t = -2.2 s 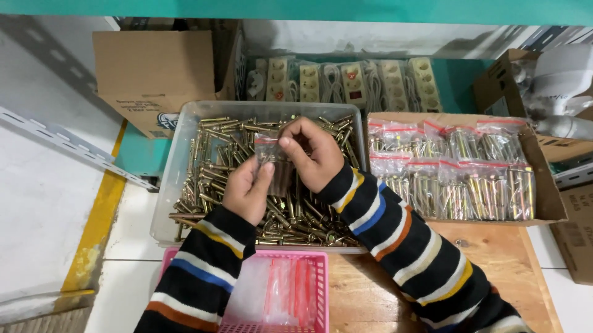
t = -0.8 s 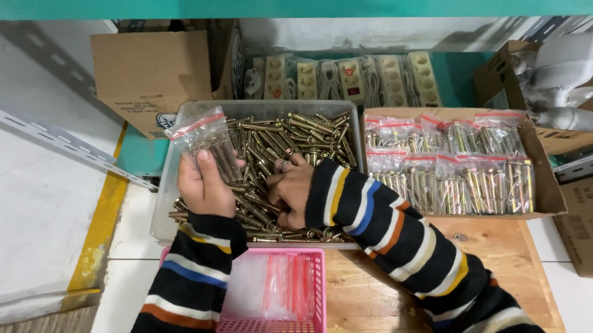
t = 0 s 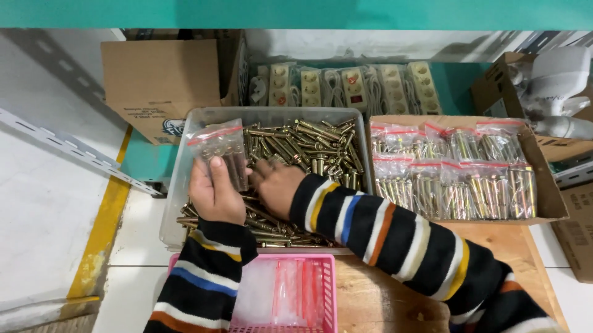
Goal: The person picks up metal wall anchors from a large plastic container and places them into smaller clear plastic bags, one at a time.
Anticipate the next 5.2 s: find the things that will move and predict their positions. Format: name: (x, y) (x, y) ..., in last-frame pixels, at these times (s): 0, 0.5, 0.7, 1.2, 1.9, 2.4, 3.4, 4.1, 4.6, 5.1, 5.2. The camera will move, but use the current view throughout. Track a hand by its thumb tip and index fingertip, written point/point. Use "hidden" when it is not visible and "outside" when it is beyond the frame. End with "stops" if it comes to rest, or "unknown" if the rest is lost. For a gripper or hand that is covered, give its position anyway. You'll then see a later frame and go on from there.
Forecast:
clear zip bag of wall anchors: (222, 155) (228, 157) (230, 158) (233, 159) (244, 158) (254, 159) (268, 166) (280, 174) (283, 178) (279, 183) (278, 183)
brass-colored metal wall anchor: hidden hidden hidden (271, 222) (276, 160) (283, 154) (301, 140) (289, 138) (284, 151) (279, 166) (279, 167)
left hand: (210, 153)/(229, 146) (219, 153)/(237, 151) (221, 153)/(239, 153) (223, 153)/(241, 157) (243, 149)/(252, 176) (252, 152)/(258, 183) (255, 162)/(274, 165) (270, 170)/(287, 170) (271, 170)/(289, 164) (265, 170)/(286, 163) (263, 170)/(283, 164)
right hand: (258, 189)/(257, 176) (281, 204)/(270, 185) (275, 202)/(273, 190) (277, 221)/(271, 216) (287, 149)/(269, 155) (273, 178)/(268, 148) (311, 124)/(316, 104) (306, 124)/(314, 114) (295, 131)/(305, 125) (279, 151)/(293, 143) (278, 150)/(290, 143)

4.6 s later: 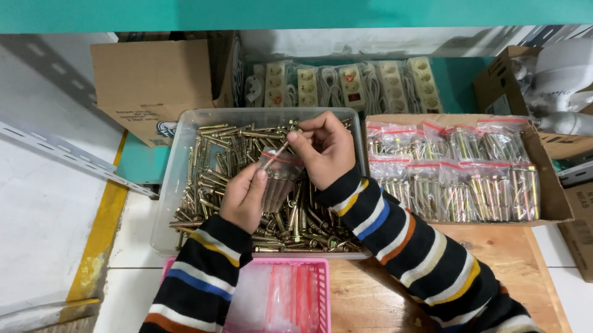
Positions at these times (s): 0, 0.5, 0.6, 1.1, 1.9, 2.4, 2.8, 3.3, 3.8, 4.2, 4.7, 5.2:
clear zip bag of wall anchors: (278, 179) (275, 184) (274, 184) (269, 190) (262, 184) (261, 185) (268, 185) (268, 185) (267, 186) (267, 187) (277, 191) (280, 193)
brass-colored metal wall anchor: (279, 152) (275, 167) (274, 168) hidden hidden hidden hidden hidden hidden hidden hidden hidden
left hand: (266, 171)/(285, 165) (260, 171)/(282, 163) (258, 171)/(279, 164) (263, 175)/(279, 165) (275, 189)/(265, 156) (276, 191)/(278, 170) (271, 185)/(277, 178) (266, 174)/(274, 169) (262, 170)/(273, 174) (260, 165)/(271, 168) (268, 176)/(279, 173) (283, 192)/(286, 170)
right hand: (290, 132)/(301, 125) (275, 152)/(289, 143) (273, 151)/(286, 144) (267, 173)/(264, 165) (267, 173)/(263, 174) (264, 179)/(264, 179) (268, 165)/(266, 154) (277, 151)/(276, 155) (289, 155)/(285, 160) (284, 153)/(282, 158) (279, 160)/(278, 165) (270, 168)/(272, 169)

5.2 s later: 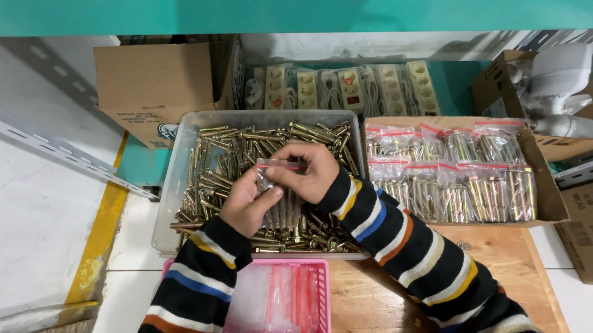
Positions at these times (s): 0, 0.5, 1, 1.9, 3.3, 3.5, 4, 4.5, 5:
clear zip bag of wall anchors: (281, 193) (268, 174) (264, 162) (477, 134) (481, 149) (483, 149) (485, 153) hidden hidden
left hand: (283, 192)/(286, 171) (262, 168)/(271, 172) (258, 167)/(261, 164) (467, 146)/(456, 129) (468, 155)/(469, 135) (471, 157)/(472, 135) (458, 174)/(461, 145) (311, 267)/(302, 231) (246, 293)/(242, 270)
right hand: (271, 168)/(273, 170) (271, 161)/(277, 143) (268, 162)/(285, 162) (496, 135)/(510, 115) (485, 146)/(484, 138) (485, 150)/(483, 140) (499, 141)/(498, 132) (316, 222)/(313, 218) (263, 261)/(251, 266)

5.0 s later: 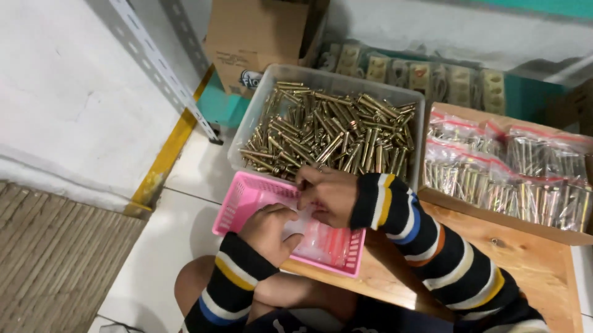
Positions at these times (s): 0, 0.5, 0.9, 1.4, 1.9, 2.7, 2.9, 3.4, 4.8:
small clear bag with red zip: (304, 228) (294, 240) (291, 249) (290, 249) (301, 187) (320, 146) (323, 150) (318, 143) (315, 140)
left hand: (294, 238)/(294, 219) (292, 249)/(284, 226) (288, 258)/(280, 237) (275, 251)/(283, 232) (314, 179)/(297, 199) (329, 144)/(325, 139) (326, 148)/(322, 138) (317, 129)/(319, 131) (317, 122)/(316, 130)
right hand: (317, 212)/(307, 213) (302, 226)/(301, 228) (291, 236)/(293, 233) (291, 234)/(294, 232) (314, 171)/(316, 178) (332, 124)/(333, 125) (333, 124)/(337, 126) (339, 124)/(334, 112) (339, 140)/(343, 138)

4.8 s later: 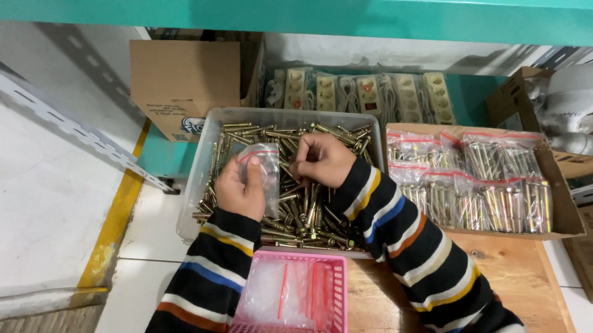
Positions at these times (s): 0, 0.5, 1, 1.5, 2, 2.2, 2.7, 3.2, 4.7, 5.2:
small clear bag with red zip: (262, 178) (257, 171) (261, 173) (267, 181) (273, 181) (275, 183) (275, 189) (270, 191) (256, 166) (255, 166)
brass-colored metal wall anchor: (296, 173) (283, 162) (287, 149) (284, 137) (295, 142) (289, 147) (286, 168) hidden hidden hidden
left hand: (260, 159)/(263, 166) (250, 156)/(258, 161) (252, 158)/(261, 163) (267, 165)/(272, 169) (284, 174)/(274, 166) (290, 180)/(279, 167) (282, 169)/(281, 164) (267, 161)/(275, 160) (269, 167)/(270, 166) (268, 166)/(266, 167)
right hand: (293, 168)/(296, 166) (286, 176)/(276, 156) (286, 153)/(280, 152) (290, 141)/(286, 136) (312, 123)/(304, 119) (306, 126)/(297, 122) (286, 150)/(286, 145) (281, 163)/(283, 160) (291, 147)/(288, 144) (292, 215)/(290, 203)

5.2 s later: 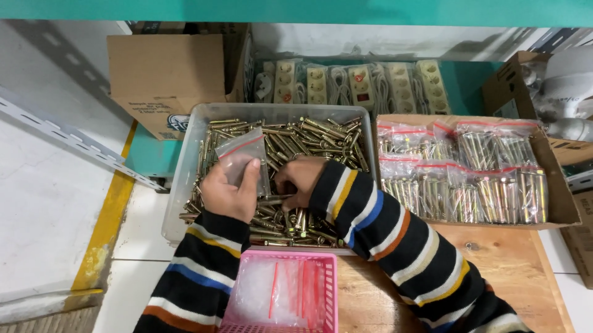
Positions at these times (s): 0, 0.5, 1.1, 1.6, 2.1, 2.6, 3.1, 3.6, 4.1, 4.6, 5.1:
small clear bag with red zip: (245, 162) (242, 161) (245, 162) (244, 163) (245, 163) (250, 172) (251, 168) (252, 170) (263, 175) stops
brass-colored metal wall anchor: (275, 199) (276, 173) (276, 140) (282, 140) (276, 142) (279, 142) (280, 142) (280, 138) (291, 125) (279, 148) hidden
left hand: (258, 161)/(256, 162) (253, 160)/(255, 161) (256, 160)/(257, 163) (257, 160)/(258, 163) (256, 160)/(259, 163) (264, 170)/(265, 169) (266, 168)/(267, 163) (261, 167)/(266, 161) (270, 165)/(270, 167) (279, 167)/(272, 169) (255, 158)/(266, 183)
right hand: (286, 210)/(284, 197) (280, 182)/(279, 172) (278, 146)/(274, 149) (270, 148)/(272, 146) (269, 150)/(270, 154) (269, 147)/(268, 149) (269, 149)/(270, 146) (276, 147)/(273, 137) (300, 110)/(304, 95) (274, 139)/(281, 124) (263, 161)/(269, 160)

